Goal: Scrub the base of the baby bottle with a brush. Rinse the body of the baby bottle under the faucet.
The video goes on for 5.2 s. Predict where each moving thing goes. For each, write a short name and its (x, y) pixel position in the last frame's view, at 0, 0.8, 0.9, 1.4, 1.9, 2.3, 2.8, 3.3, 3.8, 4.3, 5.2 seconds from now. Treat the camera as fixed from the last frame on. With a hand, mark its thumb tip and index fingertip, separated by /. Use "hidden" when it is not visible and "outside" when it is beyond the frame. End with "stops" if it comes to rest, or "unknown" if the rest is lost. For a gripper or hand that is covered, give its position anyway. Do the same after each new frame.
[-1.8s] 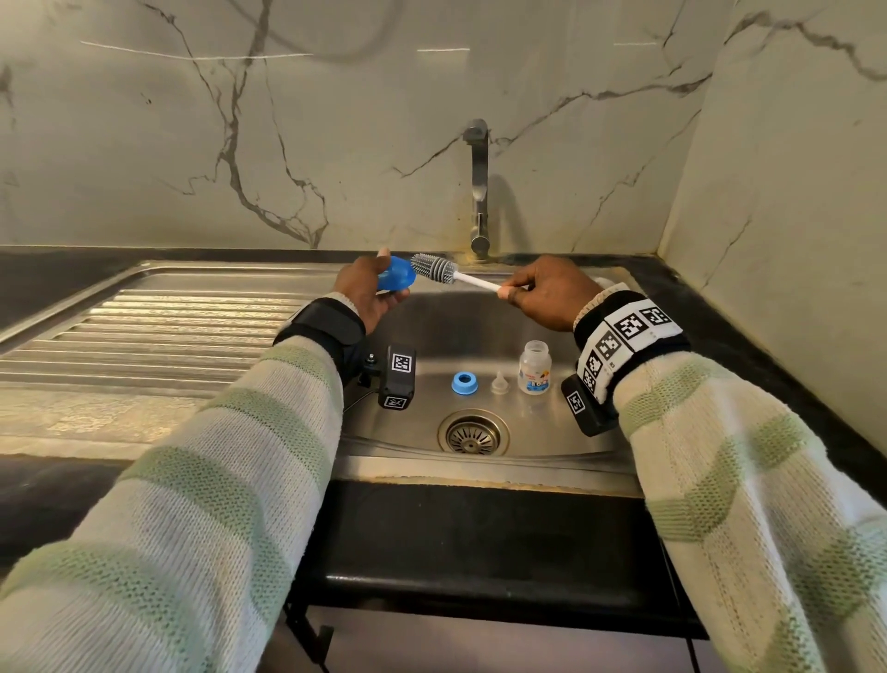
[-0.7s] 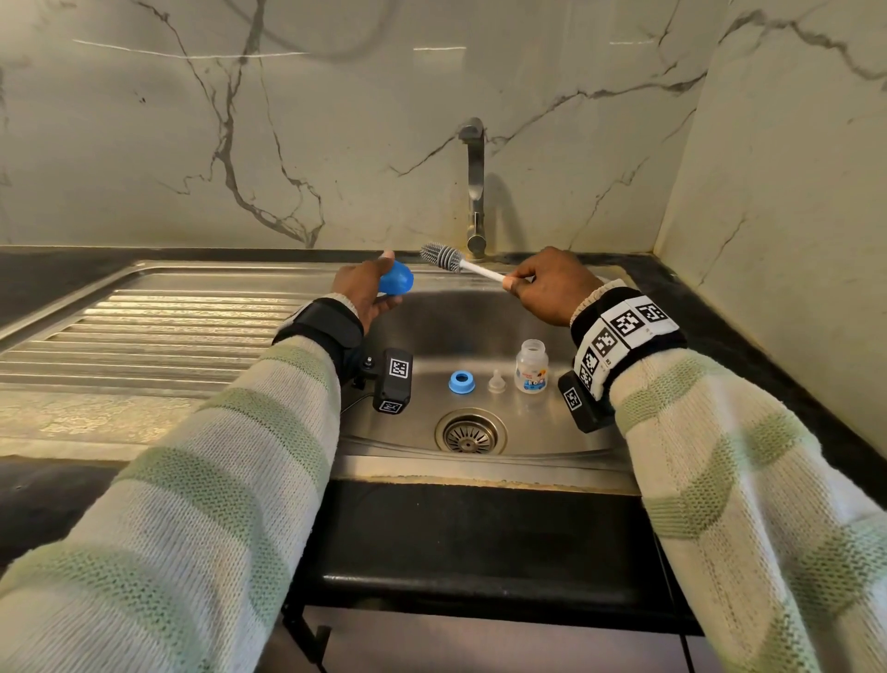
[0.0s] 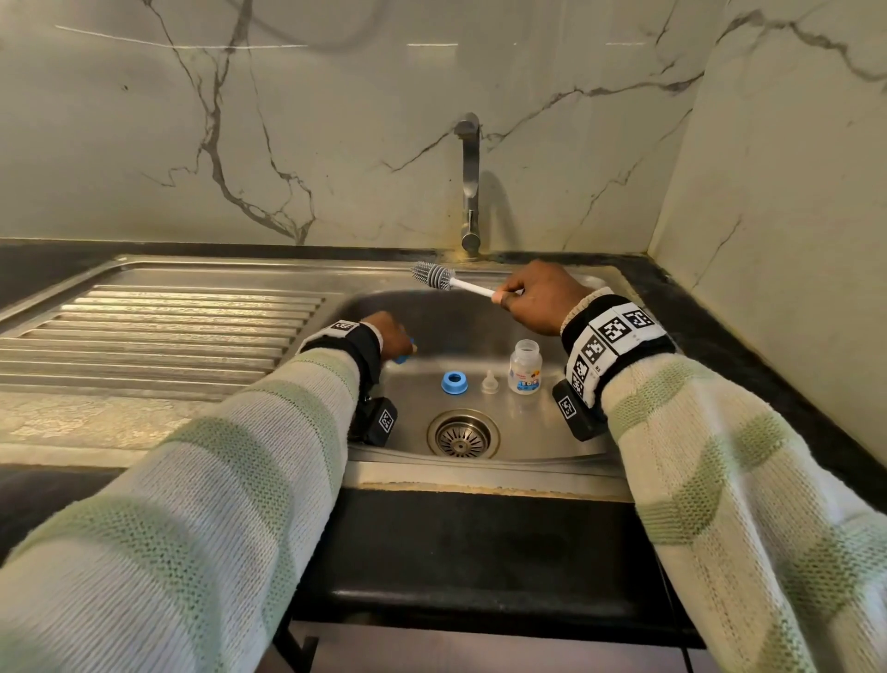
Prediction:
blue bottle cap: (402, 357) (413, 394) (411, 395) (407, 376) stops
grey and white bottle brush: (493, 294) (492, 308) (491, 311) (502, 297) (523, 293) (581, 266) (701, 279) (705, 293) (697, 289) (717, 312) (757, 358)
left hand: (412, 347)/(399, 346) (412, 392)/(413, 376) (411, 393)/(414, 378) (430, 316)/(414, 306) (485, 290)/(475, 288) (488, 306)/(474, 304) (483, 309)/(475, 312) (484, 310)/(480, 316) (486, 314)/(480, 320) (465, 304)/(456, 312) (452, 333)/(446, 339)
right hand: (494, 294)/(496, 299) (494, 309)/(495, 317) (493, 311)/(496, 320) (505, 298)/(511, 311) (531, 307)/(529, 306) (584, 280)/(577, 269) (701, 293)/(718, 295) (725, 317)/(728, 305) (714, 308)/(720, 299) (627, 265)/(637, 267) (514, 370)/(519, 353)

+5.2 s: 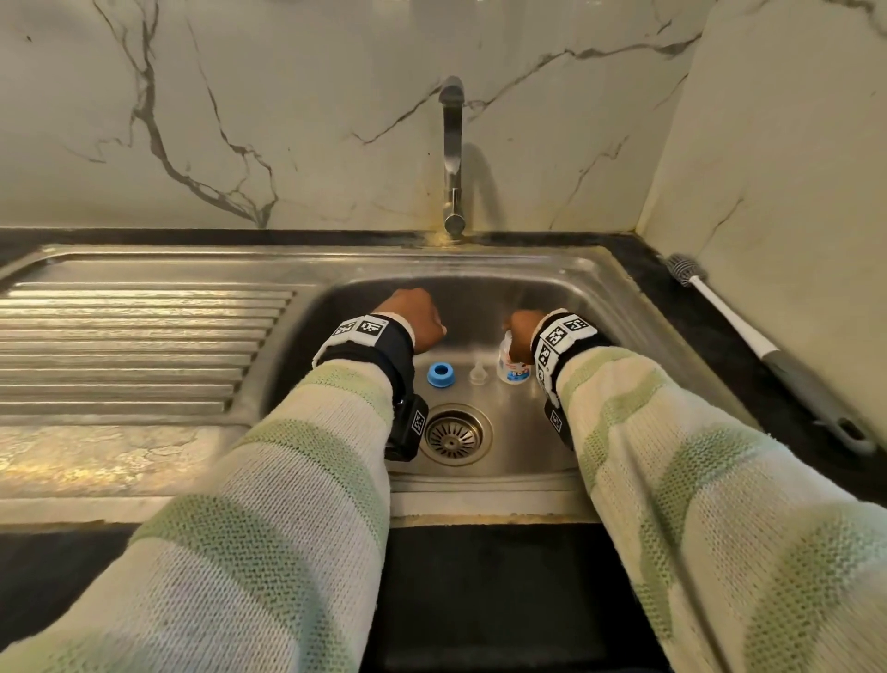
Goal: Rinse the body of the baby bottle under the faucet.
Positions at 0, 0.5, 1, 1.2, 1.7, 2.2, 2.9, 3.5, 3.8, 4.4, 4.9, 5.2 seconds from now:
clear printed baby bottle: (513, 359) (469, 316) (469, 315) (470, 309) (462, 311) (461, 313) (461, 313) (456, 312) (441, 286) (435, 272) stops
left hand: (440, 325)/(433, 332) (453, 320)/(447, 306) (416, 261)/(417, 276) (422, 209)/(425, 219) (454, 195)/(452, 194) (452, 186)/(449, 201) (436, 216)/(449, 208) (444, 197)/(444, 198) (419, 262)/(429, 256) (442, 283)/(419, 251) (452, 298)/(430, 257) (452, 297)/(426, 265)
right hand: (506, 361)/(509, 341) (474, 290)/(469, 285) (459, 297)/(464, 286) (463, 291)/(469, 277) (455, 291)/(460, 275) (453, 294)/(459, 275) (455, 292)/(463, 274) (452, 293)/(459, 278) (449, 269)/(452, 247) (433, 259)/(439, 246) (444, 264)/(453, 246) (436, 263)/(445, 247)

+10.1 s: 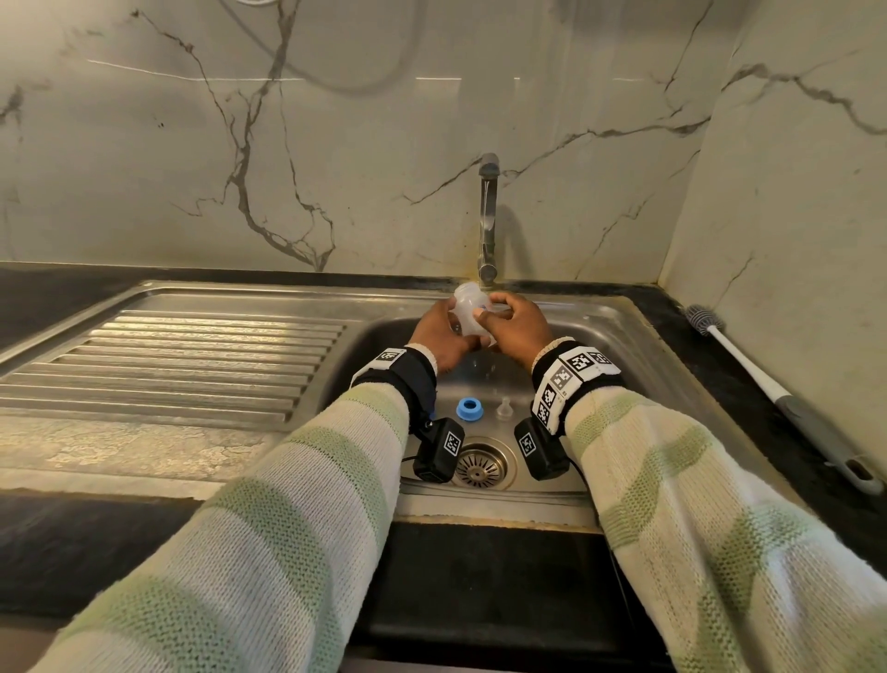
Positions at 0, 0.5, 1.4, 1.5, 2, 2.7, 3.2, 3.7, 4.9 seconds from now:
left hand: (487, 342)/(457, 302) (474, 325)/(462, 296) (469, 317)/(459, 301) (472, 313)/(462, 300) (462, 311)/(453, 300) (469, 304)/(464, 309) (468, 303)/(467, 310) (468, 303)/(467, 311) (451, 325)/(459, 314)
right hand: (474, 313)/(485, 297) (481, 310)/(489, 297) (478, 313)/(487, 296) (480, 315)/(483, 296) (478, 304)/(479, 292) (476, 311)/(484, 295) (472, 316)/(484, 295) (475, 314)/(487, 292) (470, 339)/(484, 310)

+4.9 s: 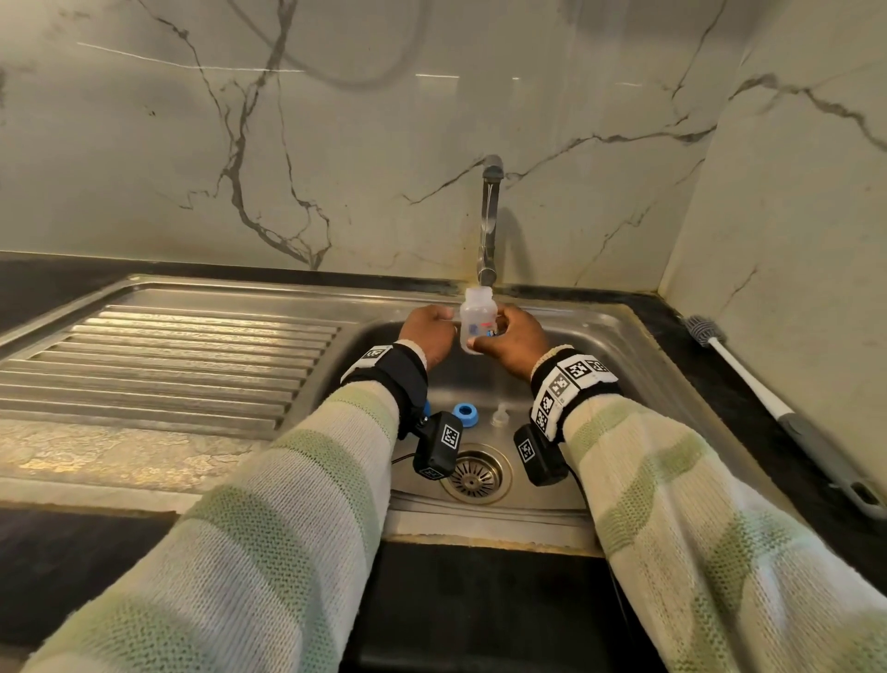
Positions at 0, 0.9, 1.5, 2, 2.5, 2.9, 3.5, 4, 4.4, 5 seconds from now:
clear printed baby bottle: (478, 321) (481, 324) (481, 329) (486, 411) (491, 378) (479, 324) (473, 324) (498, 341) (503, 348) (506, 415)
left hand: (449, 330)/(458, 318) (449, 327)/(460, 328) (448, 326)/(455, 329) (452, 338)/(453, 346) (449, 342)/(451, 352) (454, 326)/(462, 314) (448, 332)/(454, 323) (450, 341)/(455, 337) (450, 365)/(443, 359) (450, 368)/(443, 360)
right hand: (469, 345)/(483, 315) (474, 344)/(490, 317) (476, 352)/(487, 325) (481, 413)/(485, 382) (477, 389)/(493, 365) (471, 318)/(497, 298) (462, 315)/(476, 299) (489, 339)/(508, 318) (492, 355)/(510, 328) (492, 404)/(506, 377)

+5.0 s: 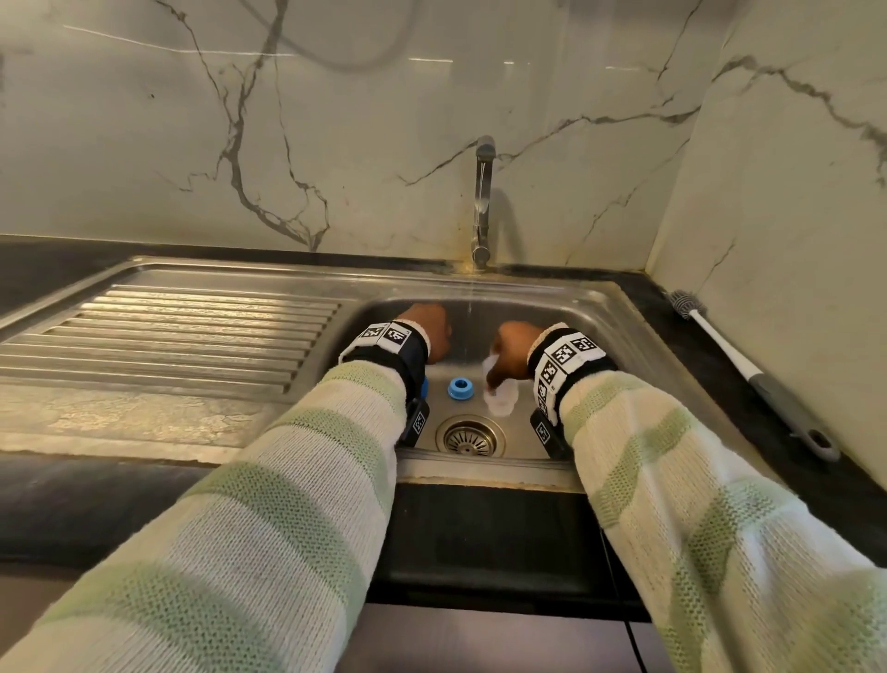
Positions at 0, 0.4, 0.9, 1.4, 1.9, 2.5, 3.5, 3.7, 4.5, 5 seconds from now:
clear printed baby bottle: (499, 384) (487, 350) (484, 326) (479, 339) (516, 351) (499, 334) (443, 305) (431, 293) (328, 247) (250, 260)
left hand: (445, 340)/(439, 334) (452, 346)/(446, 341) (453, 345)/(443, 344) (450, 340)/(439, 342) (453, 347)/(441, 349) (452, 346)/(441, 349) (458, 319)/(439, 282) (438, 314)/(417, 276) (347, 243)/(322, 207) (256, 255)/(239, 223)
right hand: (486, 374)/(499, 349) (479, 353)/(494, 333) (475, 330)/(490, 307) (477, 333)/(495, 334) (493, 342)/(510, 336) (488, 326)/(507, 323) (468, 299)/(483, 283) (471, 318)/(476, 316) (413, 316)/(412, 327) (375, 328)/(373, 339)

